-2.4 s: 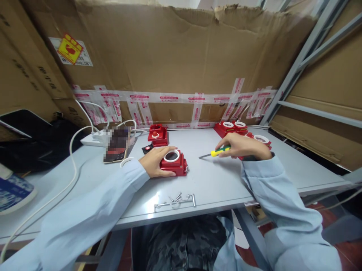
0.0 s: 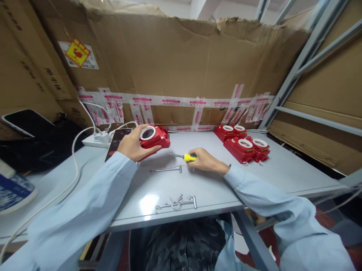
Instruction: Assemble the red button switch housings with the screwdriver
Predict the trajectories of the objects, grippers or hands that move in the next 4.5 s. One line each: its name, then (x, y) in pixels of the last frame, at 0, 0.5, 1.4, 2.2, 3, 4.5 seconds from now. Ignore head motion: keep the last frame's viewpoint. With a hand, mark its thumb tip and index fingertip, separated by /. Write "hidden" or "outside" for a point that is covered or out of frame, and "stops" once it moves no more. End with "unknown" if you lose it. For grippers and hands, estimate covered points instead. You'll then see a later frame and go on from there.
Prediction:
red switch housing with white ring: (153, 139) (147, 136) (171, 158) (178, 166) stops
green and yellow screwdriver: (187, 157) (178, 166) (216, 182) (209, 143) (195, 145) (193, 146)
long metal T-shaped pin: (168, 169) (167, 170) (220, 195) (217, 196) stops
left hand: (160, 146)/(150, 127) (154, 140)/(143, 123) (176, 167)/(173, 147) (184, 173)/(184, 153) stops
right hand: (188, 164)/(188, 163) (183, 171)/(183, 170) (220, 189)/(218, 186) (201, 130)/(208, 140) (186, 133)/(198, 142) (181, 128)/(199, 133)

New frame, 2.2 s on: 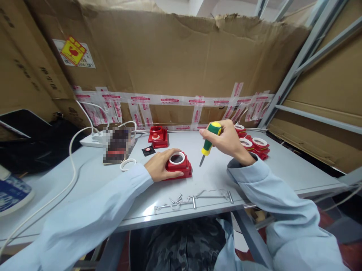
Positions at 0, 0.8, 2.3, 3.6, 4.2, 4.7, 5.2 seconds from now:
green and yellow screwdriver: (208, 143) (194, 145) (192, 146) (189, 148) (193, 146) stops
right hand: (200, 130)/(207, 139) (185, 132)/(197, 142) (179, 128)/(198, 132) (186, 143)/(178, 139) (186, 135)/(186, 129) (192, 141)/(179, 131) (186, 141)/(181, 125)

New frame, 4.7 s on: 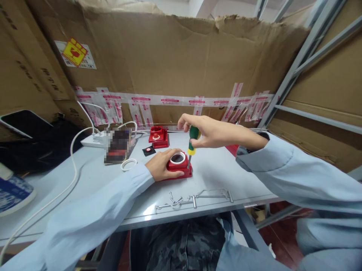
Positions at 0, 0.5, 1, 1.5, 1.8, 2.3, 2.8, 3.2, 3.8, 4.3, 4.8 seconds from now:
green and yellow screwdriver: (192, 145) (192, 145) (196, 147) (194, 144) (194, 144) (196, 145) (192, 141) (195, 139) (197, 141) (197, 132) (195, 132)
small silver screw: hidden hidden hidden hidden hidden hidden hidden (186, 169) (178, 182) (172, 195) (172, 195)
left hand: (183, 173)/(184, 153) (184, 172)/(183, 153) (184, 173)/(183, 153) (183, 172)/(183, 153) (183, 173)/(183, 153) (183, 172)/(183, 153) (183, 172)/(183, 154) (182, 171)/(182, 147) (183, 198)/(179, 194) (179, 174)/(181, 151) (178, 174)/(181, 151)
right hand: (193, 141)/(180, 132) (187, 141)/(182, 125) (192, 144)/(184, 125) (191, 145)/(185, 125) (191, 148)/(185, 127) (191, 141)/(188, 121) (193, 142)/(189, 129) (195, 137)/(192, 123) (197, 140)/(194, 126) (194, 129)/(198, 122) (192, 129)/(197, 123)

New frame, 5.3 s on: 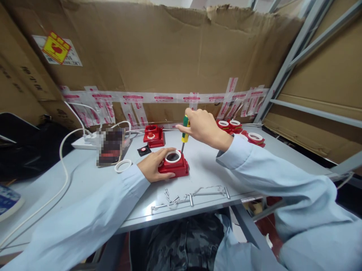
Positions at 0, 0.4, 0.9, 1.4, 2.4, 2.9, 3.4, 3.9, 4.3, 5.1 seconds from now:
green and yellow screwdriver: (186, 132) (183, 134) (185, 134) (184, 133) (185, 133) (183, 132) (187, 132) (187, 127) (188, 134) (193, 129)
small silver screw: hidden hidden hidden hidden hidden hidden hidden (181, 151) (177, 166) (172, 188)
left hand: (174, 174)/(176, 151) (173, 174)/(177, 151) (173, 174)/(177, 151) (174, 174)/(177, 151) (174, 174)/(177, 152) (174, 174)/(177, 151) (174, 174)/(177, 152) (173, 174)/(176, 151) (176, 167)/(175, 163) (162, 171)/(169, 150)
right hand: (178, 125)/(187, 121) (183, 133)/(179, 125) (177, 125)/(187, 123) (183, 130)/(176, 123) (184, 133)/(179, 125) (184, 131)/(178, 123) (183, 128)/(181, 117) (187, 125)/(183, 107) (182, 132)/(180, 114) (186, 123)/(188, 110)

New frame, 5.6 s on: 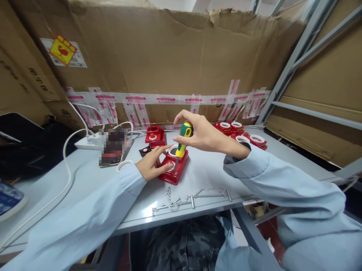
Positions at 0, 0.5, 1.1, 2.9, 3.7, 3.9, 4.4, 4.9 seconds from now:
left hand: (173, 163)/(173, 146) (173, 173)/(175, 144) (175, 172)/(176, 143) (173, 174)/(176, 145) (173, 174)/(176, 145) (173, 174)/(176, 145) (173, 174)/(176, 145) (177, 168)/(179, 145)
right hand: (177, 137)/(176, 127) (180, 139)/(178, 129) (171, 137)/(176, 132) (175, 144)/(167, 135) (178, 149)/(168, 137) (179, 147)/(165, 134) (176, 154)/(166, 135) (173, 142)/(168, 130)

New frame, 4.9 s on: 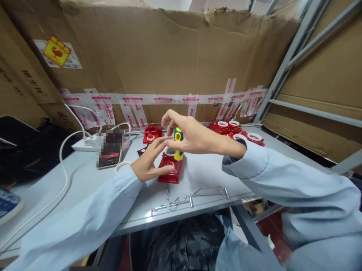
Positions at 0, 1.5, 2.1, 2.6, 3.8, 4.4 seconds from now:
green and yellow screwdriver: (179, 148) (181, 144) (190, 132) (196, 128) (188, 137) (170, 142)
small silver screw: hidden (178, 169) (174, 159) (171, 188) hidden hidden
left hand: (175, 167)/(177, 144) (176, 172)/(177, 169) (176, 165)/(174, 165) (169, 191)/(173, 190) (174, 206)/(178, 198) (161, 175)/(166, 140)
right hand: (169, 140)/(164, 129) (183, 144)/(176, 122) (191, 130)/(194, 107) (194, 122)/(201, 108) (183, 135)/(189, 114) (164, 141)/(172, 122)

